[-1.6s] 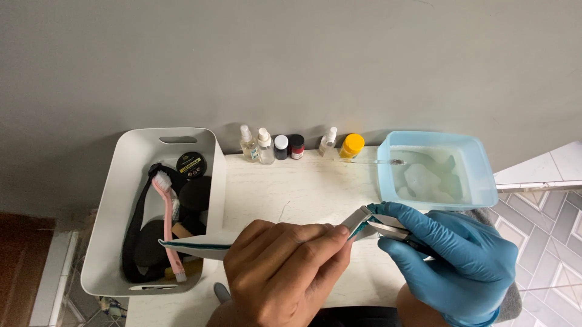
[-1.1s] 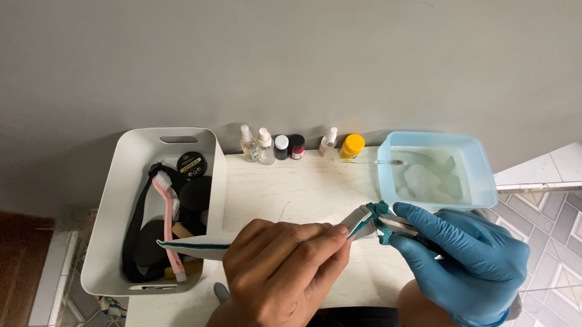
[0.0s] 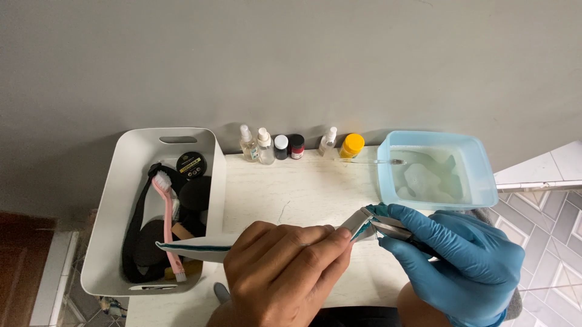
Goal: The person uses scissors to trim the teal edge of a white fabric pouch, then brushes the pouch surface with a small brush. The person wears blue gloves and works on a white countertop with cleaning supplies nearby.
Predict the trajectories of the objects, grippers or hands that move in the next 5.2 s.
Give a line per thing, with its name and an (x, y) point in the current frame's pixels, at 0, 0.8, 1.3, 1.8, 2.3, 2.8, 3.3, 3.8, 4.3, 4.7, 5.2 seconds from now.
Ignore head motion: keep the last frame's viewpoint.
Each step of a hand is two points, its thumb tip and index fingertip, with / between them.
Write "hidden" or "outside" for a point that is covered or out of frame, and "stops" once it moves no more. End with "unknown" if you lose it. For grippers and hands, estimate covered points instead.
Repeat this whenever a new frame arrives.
white fabric pouch with teal trim and handles: (273, 243) (272, 243) (271, 243) (271, 243) (274, 242) (315, 251) (301, 242) stops
black-handled thread scissors: (406, 235) (404, 236) (408, 234) (406, 232) (427, 225) (438, 215) (411, 227) (374, 229) (373, 229) (362, 237) (403, 222)
left hand: (351, 228)/(342, 238) (349, 228)/(341, 238) (350, 225)/(342, 234) (350, 224)/(343, 234) (353, 227)/(342, 235) (343, 247)/(319, 241) (319, 222)/(311, 231) (324, 223)/(312, 230) (322, 221)/(314, 224) (322, 221)/(311, 224) (334, 227)/(317, 227)
right hand: (388, 233)/(401, 208) (390, 232)/(398, 211) (387, 232)/(400, 210) (388, 230)/(399, 207) (403, 236)/(392, 198) (399, 213)/(396, 208) (399, 236)/(400, 204) (357, 232)/(369, 204) (359, 231)/(368, 207) (349, 243)/(355, 214) (385, 236)/(388, 202)

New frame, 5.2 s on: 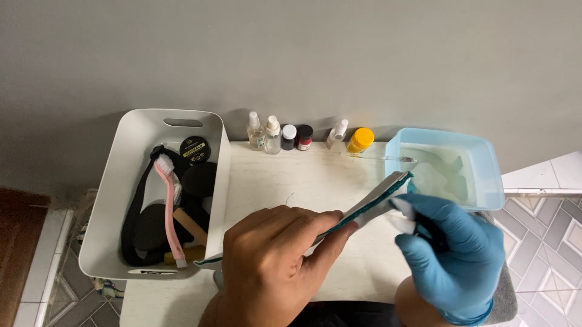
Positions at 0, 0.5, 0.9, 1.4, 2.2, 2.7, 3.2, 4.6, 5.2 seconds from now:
white fabric pouch with teal trim and handles: (316, 238) (341, 237) (340, 240) (339, 243) (349, 247) (363, 244) (364, 241) (373, 180) (346, 195)
black-handled thread scissors: (420, 221) (435, 219) (388, 227) (380, 227) (442, 202) (524, 208) (526, 202) (573, 177) (482, 154)
left hand: (354, 223)/(336, 221) (345, 220)/(338, 223) (338, 222)/(343, 213) (337, 230)/(343, 215) (347, 237)/(354, 230) (334, 246)/(326, 225) (323, 228)/(321, 224) (251, 169)/(244, 179) (251, 163)/(257, 165)
right hand: (401, 235)/(404, 200) (414, 230)/(444, 191) (371, 233)/(382, 198) (365, 234)/(377, 210) (411, 206)/(413, 184) (479, 208)/(496, 193) (479, 199)/(492, 188) (544, 159)/(559, 142) (472, 159)/(466, 175)

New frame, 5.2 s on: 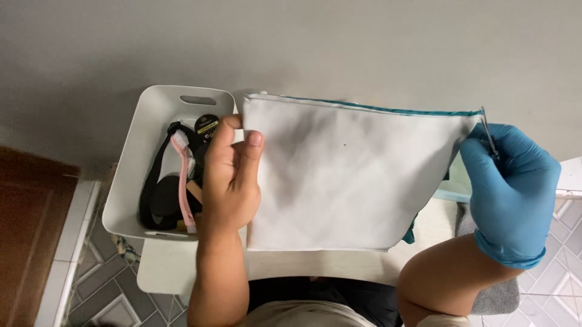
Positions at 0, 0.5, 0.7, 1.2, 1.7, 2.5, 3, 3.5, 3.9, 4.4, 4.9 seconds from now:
white fabric pouch with teal trim and handles: (346, 173) (318, 237) (315, 228) stops
black-handled thread scissors: (491, 141) (448, 162) (374, 161) (290, 158) (241, 242) (231, 233) stops
wooden brush with black bristles: (197, 190) (197, 190) (197, 190) (197, 190) (197, 190) (220, 189) (197, 150) (302, 202) (297, 201) (315, 172) (353, 208)
left hand: (255, 135)/(261, 138) (284, 218)/(262, 191) (297, 222)/(282, 197) (292, 233)/(290, 210) (190, 274)/(194, 268) (274, 264)/(276, 253) (276, 260)/(279, 250) (286, 259)/(275, 227) stops
right hand: (476, 144)/(468, 159) (439, 176)/(426, 142) (366, 177)/(363, 152) (283, 168)/(280, 156) (230, 252)/(222, 241) (211, 189)/(208, 174) (196, 165)/(204, 126) (302, 216)/(298, 189) (305, 216)/(287, 192) (310, 178)/(314, 154) (351, 222)/(357, 194)

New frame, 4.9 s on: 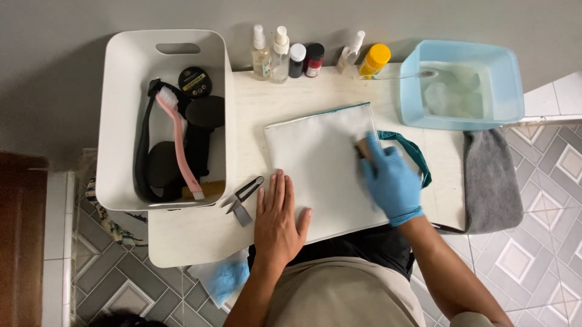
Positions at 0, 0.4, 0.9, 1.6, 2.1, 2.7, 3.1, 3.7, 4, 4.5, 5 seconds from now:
white fabric pouch with teal trim and handles: (329, 173) (329, 173) (329, 166) (324, 151) (348, 194) (340, 181) (335, 179) stops
wooden brush with black bristles: (366, 150) (355, 189) (313, 200) (412, 159) (481, 185) (501, 188) (380, 163) (336, 181) (385, 163) (353, 191) (313, 227)
left hand: (311, 209)/(290, 179) (309, 209)/(290, 179) (278, 215)/(285, 178) (291, 218)/(292, 181) (361, 251)/(370, 248) (298, 145)/(289, 115) (315, 198)/(306, 169) (315, 134)/(319, 110) (320, 135)/(320, 109) (321, 134)/(321, 108) (321, 134)/(331, 116)
right hand: (365, 164)/(369, 135) (356, 202)/(356, 174) (317, 208)/(307, 184) (409, 166)/(423, 142) (484, 189)/(505, 169) (504, 195)/(527, 169) (377, 173)/(392, 141) (340, 192)/(331, 167) (384, 174)/(389, 148) (353, 203)/(349, 179) (315, 237)/(304, 212)

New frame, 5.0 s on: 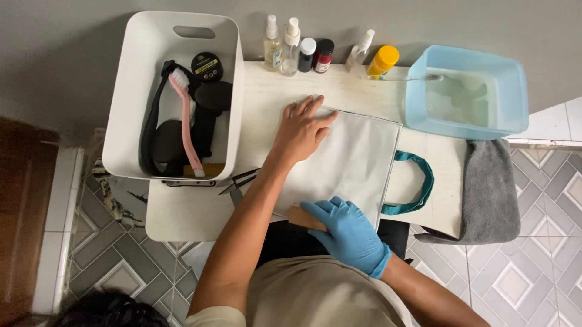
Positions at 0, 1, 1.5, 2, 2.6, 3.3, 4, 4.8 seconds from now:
white fabric pouch with teal trim and handles: (335, 168) (335, 168) (335, 168) (335, 168) (335, 168) (335, 168) (354, 182) (356, 194)
wooden brush with black bristles: (308, 218) (301, 176) (358, 158) (353, 137) (370, 149) (318, 197) (309, 168) (345, 110)
left hand: (327, 130)/(338, 114) (314, 122)/(336, 112) (323, 126)/(334, 114) (323, 122)/(334, 115) (326, 123)/(336, 113) (323, 127)/(336, 111) (351, 193)/(352, 185) (354, 201)/(355, 177)
right hand: (310, 228)/(301, 202) (305, 187)/(300, 162) (356, 171)/(364, 147) (352, 152)/(360, 127) (371, 162)/(375, 138) (327, 209)/(321, 183) (307, 177)/(297, 153) (346, 120)/(351, 96)

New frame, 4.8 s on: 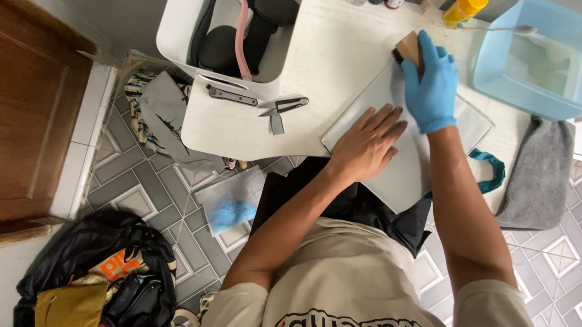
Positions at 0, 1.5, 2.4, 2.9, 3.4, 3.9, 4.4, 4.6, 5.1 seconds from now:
white fabric pouch with teal trim and handles: (407, 134) (417, 118) stops
wooden brush with black bristles: (409, 53) (413, 67) (385, 71) (384, 74) (388, 63) (382, 64) (412, 88) (455, 90) (474, 97)
left hand: (396, 150)/(403, 125) (343, 181)/(361, 149) (363, 145)/(373, 118) (355, 143)/(360, 109) (353, 144)/(358, 110) (347, 142)/(346, 109) (348, 141)/(348, 107) (350, 138)/(346, 107) (395, 104)/(380, 69)
right hand: (407, 64)/(421, 36) (402, 76)/(414, 53) (376, 78)/(386, 49) (379, 79)/(377, 61) (381, 70)/(385, 46) (378, 72)/(379, 48) (407, 96)/(414, 72) (448, 99)/(464, 70) (466, 107)/(486, 81)

